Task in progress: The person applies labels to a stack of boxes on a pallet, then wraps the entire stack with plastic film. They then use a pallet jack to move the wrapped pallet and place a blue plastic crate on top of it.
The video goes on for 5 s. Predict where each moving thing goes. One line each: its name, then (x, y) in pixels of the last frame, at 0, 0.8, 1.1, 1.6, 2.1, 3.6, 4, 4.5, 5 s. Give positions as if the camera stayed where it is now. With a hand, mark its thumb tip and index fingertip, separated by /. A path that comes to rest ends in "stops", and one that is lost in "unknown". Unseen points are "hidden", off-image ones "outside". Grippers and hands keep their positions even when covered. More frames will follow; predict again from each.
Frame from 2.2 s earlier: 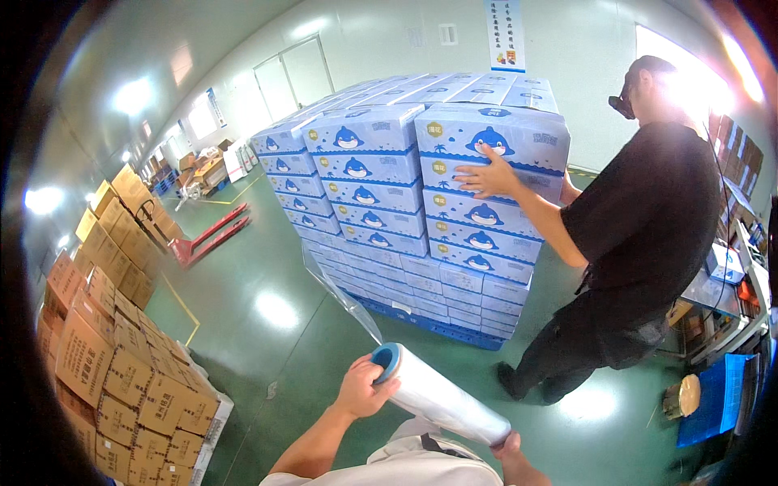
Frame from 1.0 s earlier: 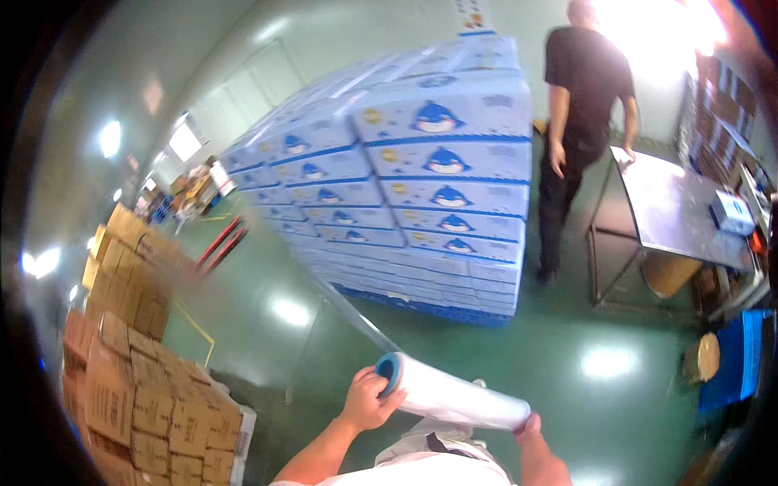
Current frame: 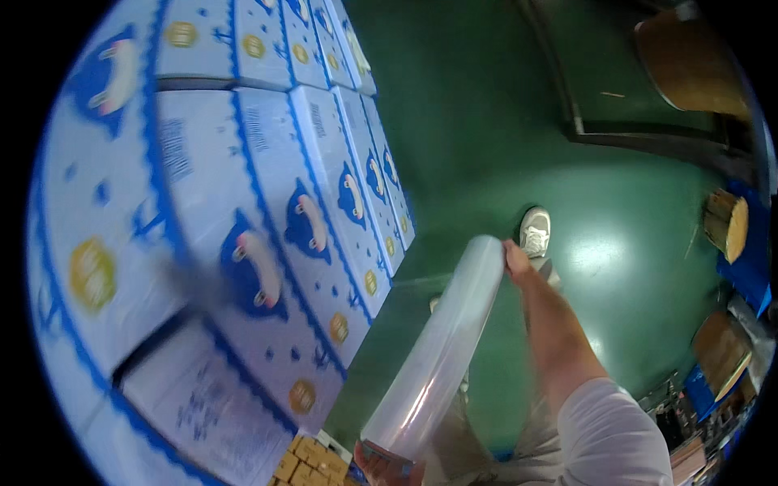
roll of clear stretch film: (440, 352) (428, 147) outside outside outside (118, 51) (107, 99) (96, 155) (90, 198)
left hand: (411, 463)/(400, 453) (376, 411)/(336, 375) outside/(153, 38) unknown
right hand: (501, 241)/(495, 250) (488, 20)/(484, 37) outside outside outside (145, 64)/(147, 63) (135, 111)/(137, 108) (130, 170)/(132, 167) (128, 210)/(130, 206)

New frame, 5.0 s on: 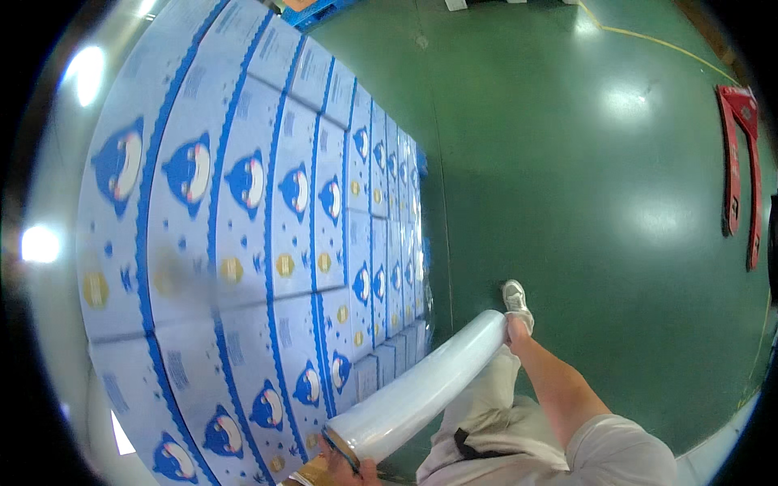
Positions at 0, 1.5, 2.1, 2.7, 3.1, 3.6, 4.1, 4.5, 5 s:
roll of clear stretch film: (419, 391) (321, 38) (229, 87) (184, 129) (171, 163) (161, 214) (160, 282) (166, 333) (176, 376)
left hand: (370, 457)/(357, 456) outside/(269, 3) (184, 67)/(186, 78) (156, 111)/(156, 118) (144, 149)/(143, 153) (134, 209)/(130, 214) (132, 285)/(130, 290) (140, 340)/(138, 342) (151, 395)/(149, 389)
right hand: (507, 313)/(502, 316) (376, 53)/(375, 58) (273, 98)/(275, 101) (218, 141)/(218, 142) (199, 181)/(200, 182) (197, 238)/(199, 236) (202, 303)/(204, 300) (213, 354)/(212, 351) (237, 381)/(233, 380)

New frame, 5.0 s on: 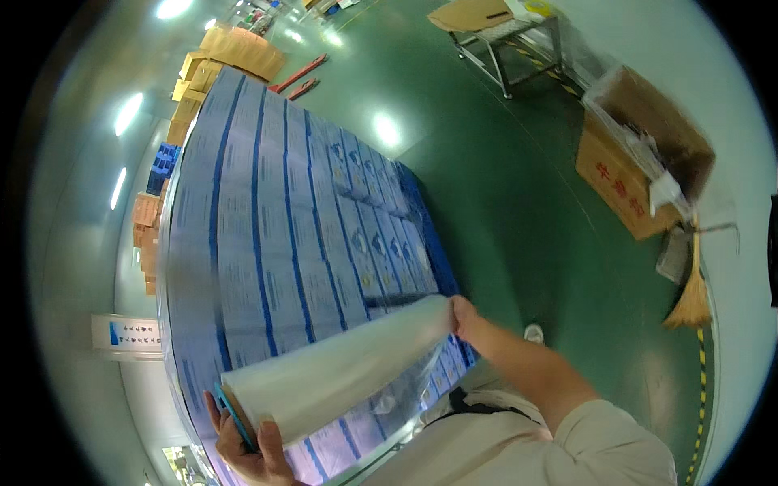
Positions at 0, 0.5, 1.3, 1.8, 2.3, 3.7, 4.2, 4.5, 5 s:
roll of clear stretch film: (340, 368) (312, 156) (239, 84) (193, 142) (167, 200) (189, 418) (212, 477) outside outside
left hand: (266, 418)/(266, 422) (236, 113)/(213, 134) (212, 52)/(201, 66) (159, 124)/(150, 132) (142, 185)/(139, 192) (158, 419)/(158, 417) outside/(179, 483) outside unknown
right hand: (449, 300)/(445, 305) (402, 153)/(397, 158) (293, 104)/(290, 107) (237, 156)/(236, 159) (204, 211)/(202, 213) (237, 418)/(235, 418) (275, 480)/(275, 479) (302, 481)/(299, 478) outside

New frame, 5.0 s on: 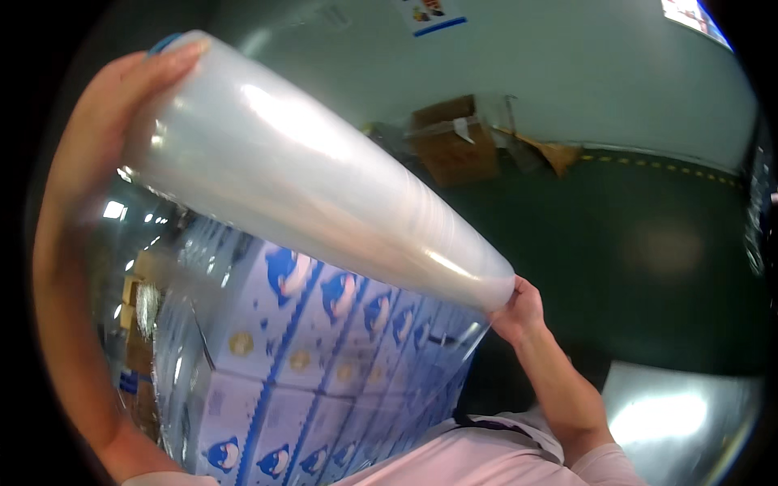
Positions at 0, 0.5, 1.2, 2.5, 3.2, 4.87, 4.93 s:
roll of clear stretch film: (328, 194) (295, 146) (268, 164) (235, 243) (270, 270) (178, 224) (183, 224)
left hand: (174, 59)/(191, 66) (294, 22)/(263, 37) (255, 87)/(240, 96) (210, 188)/(204, 192) (207, 198)/(198, 191) (176, 189)/(171, 191) (179, 191)/(175, 192)
right hand: (508, 280)/(492, 272) (415, 159)/(400, 160) (330, 165)/(327, 163) (251, 229)/(254, 231) (253, 241)/(257, 243) (209, 224)/(207, 229) (216, 221)/(215, 225)

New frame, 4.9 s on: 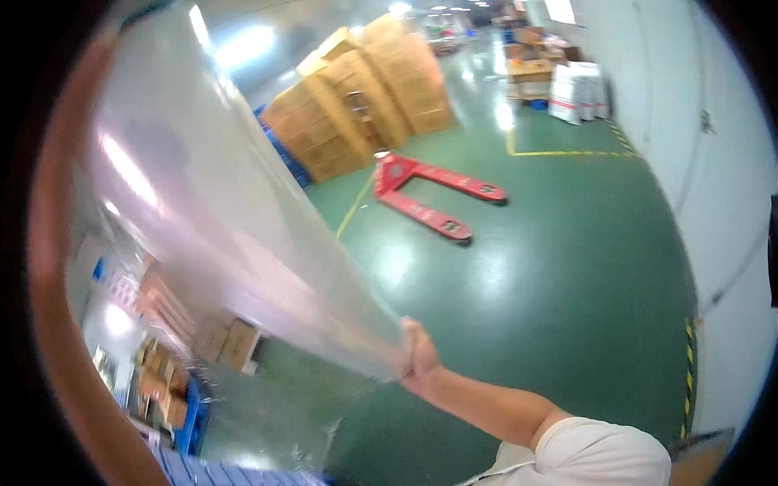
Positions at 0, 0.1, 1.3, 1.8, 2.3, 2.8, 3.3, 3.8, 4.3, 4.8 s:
roll of clear stretch film: (243, 231) (316, 195) (652, 424) (644, 433) stops
left hand: (156, 74)/(162, 47) (221, 77)/(217, 44) (652, 432)/(662, 426) (660, 430)/(668, 430) (570, 310)/(563, 311) (535, 219)/(529, 225) (525, 183)/(523, 188) (502, 119)/(499, 123) (465, 119)/(464, 126) (392, 86)/(385, 89)
right hand: (403, 332)/(384, 334) (473, 298)/(453, 300) (623, 460)/(617, 460) outside (655, 396)/(654, 399) (642, 263)/(642, 269) (584, 124)/(584, 127) (575, 135)/(577, 138) (523, 90)/(523, 91) (499, 90)/(502, 93)

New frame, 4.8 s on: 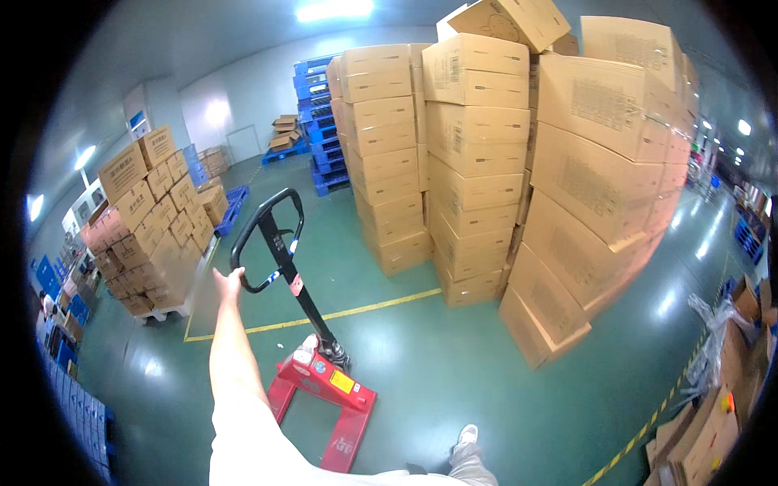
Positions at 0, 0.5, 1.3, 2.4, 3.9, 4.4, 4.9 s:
red pallet jack: (323, 384) (324, 328) (286, 253) (264, 316) hidden hidden hidden
left hand: (241, 269)/(216, 267) (246, 268)/(241, 274) (297, 256)/(299, 260) (291, 278)/(281, 281) unknown
right hand: outside (542, 329)/(544, 333) (282, 215)/(268, 199) (185, 311)/(177, 300) unknown

